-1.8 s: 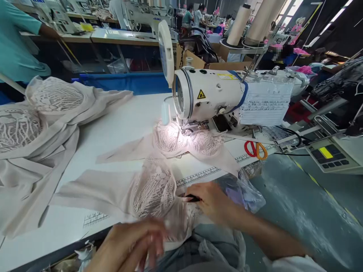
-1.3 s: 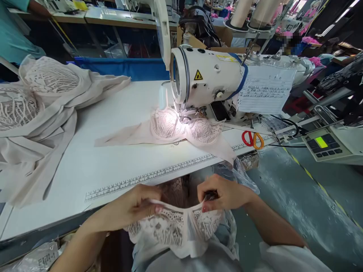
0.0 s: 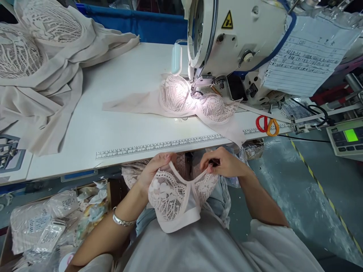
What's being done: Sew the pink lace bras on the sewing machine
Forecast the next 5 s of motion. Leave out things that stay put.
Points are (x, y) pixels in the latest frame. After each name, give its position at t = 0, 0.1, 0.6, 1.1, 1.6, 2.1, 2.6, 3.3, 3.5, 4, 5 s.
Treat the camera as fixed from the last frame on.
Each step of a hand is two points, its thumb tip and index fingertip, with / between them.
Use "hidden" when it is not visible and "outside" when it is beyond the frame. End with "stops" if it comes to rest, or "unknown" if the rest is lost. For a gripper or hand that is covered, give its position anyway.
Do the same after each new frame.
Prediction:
pink lace bra: (184, 195) (185, 195) (203, 176) (197, 171) (187, 176) (191, 171) (205, 179) (203, 174) (205, 174) (207, 175) (205, 172)
small black thread snips: (214, 162) (214, 176) (223, 177) (210, 171) (238, 169) (233, 159) (254, 163) (226, 164) (228, 164) (225, 163) (252, 183)
left hand: (175, 155)/(162, 167) (186, 151)/(172, 163) (206, 178)/(208, 171) (195, 171)/(194, 175) (173, 165)/(171, 165) (172, 163)/(171, 163) (190, 185)/(190, 165) (202, 170)/(196, 179) (202, 168)/(195, 178) (209, 165)/(205, 173) (208, 159)/(206, 166)
right hand: (200, 176)/(201, 173) (203, 188)/(202, 185) (207, 174)/(209, 182) (213, 160)/(203, 165) (222, 168)/(222, 172) (219, 157)/(220, 155) (225, 172)/(231, 175) (212, 165)/(214, 167) (212, 164)/(220, 167) (209, 164)/(212, 161) (225, 154)/(215, 157)

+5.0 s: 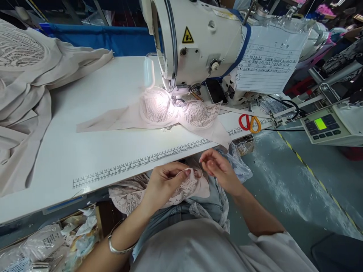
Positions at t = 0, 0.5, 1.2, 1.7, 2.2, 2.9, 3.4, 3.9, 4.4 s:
pink lace bra: (190, 185) (215, 205) (160, 189) (158, 179) stops
small black thread snips: (237, 188) (255, 200) (191, 179) (218, 94) (206, 103) (189, 114) stops
left hand: (193, 170)/(194, 175) (190, 171)/(199, 159) (148, 191)/(145, 197) (167, 130)/(167, 132) (169, 127)/(171, 126) (164, 117)/(173, 114) (157, 112)/(170, 111) (163, 111)/(170, 112) (173, 121)/(175, 111)
right hand: (208, 162)/(201, 165) (238, 223)/(240, 208) (196, 175)/(193, 178) (220, 100)/(213, 92) (193, 105)/(194, 101) (194, 110)/(178, 110) (195, 112)/(178, 111) (190, 112)/(185, 114) (193, 111)/(177, 112)

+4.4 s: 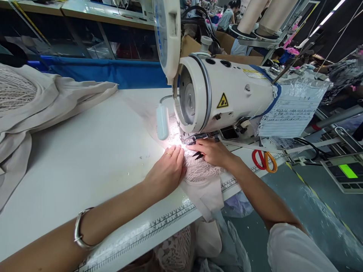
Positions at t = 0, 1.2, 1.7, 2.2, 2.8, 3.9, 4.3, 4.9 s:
pink lace bra: (184, 149) (176, 151) (173, 151) (173, 149) (173, 147) (169, 142) (165, 141) (161, 140)
small black thread snips: (199, 155) (202, 160) (198, 156) (201, 157) (204, 162) (200, 161) (201, 160) (203, 159)
left hand: (185, 165)/(185, 151) (182, 160)/(187, 161) (177, 157)/(184, 162) (183, 164)/(187, 164) (182, 163)/(187, 161) (180, 158)/(181, 158) (183, 161)/(184, 163) (174, 160)/(189, 155)
right hand: (204, 149)/(187, 150) (196, 153)/(190, 158) (198, 150)/(189, 156) (197, 150)/(190, 154) (196, 154)/(190, 161) (196, 153)/(188, 158) (198, 151)/(188, 154) (200, 151)/(191, 155)

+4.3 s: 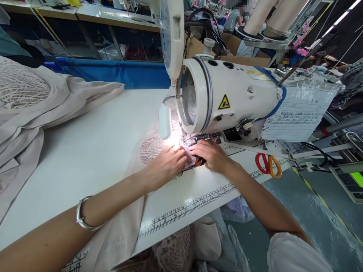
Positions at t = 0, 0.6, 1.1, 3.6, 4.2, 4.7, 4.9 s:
pink lace bra: (167, 141) (163, 140) (159, 134) (149, 130) stops
pink lace bra: (14, 104) (14, 104) (14, 104) (155, 258) (172, 232) (170, 252) (167, 252)
small black thread snips: (202, 161) (204, 161) (203, 159) hidden (189, 194) (189, 202) (186, 211)
left hand: (185, 162)/(185, 163) (176, 160)/(191, 155) (170, 152)/(186, 149) (77, 191)/(62, 140) (162, 226)/(168, 223) (171, 221)/(160, 238) (172, 219)/(158, 238)
right hand: (199, 152)/(189, 155) (201, 152)/(193, 156) (202, 151)/(191, 152) (196, 268)/outside (182, 195)/(183, 199) (171, 205)/(187, 211) (166, 221)/(188, 218)

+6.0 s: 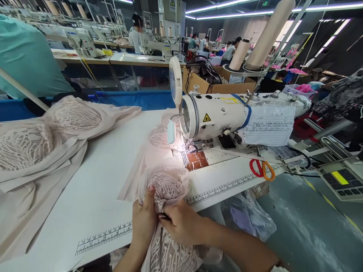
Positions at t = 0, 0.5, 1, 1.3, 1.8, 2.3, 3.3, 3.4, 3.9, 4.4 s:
pink lace bra: (162, 208) (172, 206) (198, 191) (199, 180) (199, 188) stops
small black thread snips: (164, 217) (184, 206) (206, 185) (198, 156) (197, 157) (196, 160) (191, 164) stops
right hand: (159, 225)/(170, 225) (177, 208)/(189, 214) (202, 188)/(207, 192) (197, 157)/(195, 157) (191, 162)/(194, 158) (192, 159)/(194, 160) (194, 162)/(188, 155) stops

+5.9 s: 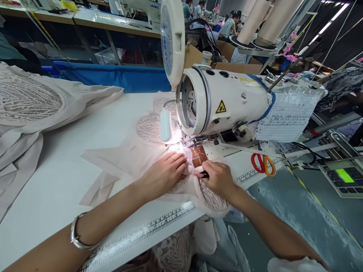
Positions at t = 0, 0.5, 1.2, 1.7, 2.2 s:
pink lace bra: (190, 181) (190, 175) (189, 169) stops
small black thread snips: (204, 175) (197, 161) (196, 158) (196, 155) (207, 165)
left hand: (186, 174)/(188, 165) (186, 170)/(188, 166) (187, 172)/(188, 159) stops
right hand: (198, 169)/(202, 172) (201, 162)/(187, 150) (201, 157)/(186, 153) (203, 152)/(187, 153) (209, 158)/(193, 158)

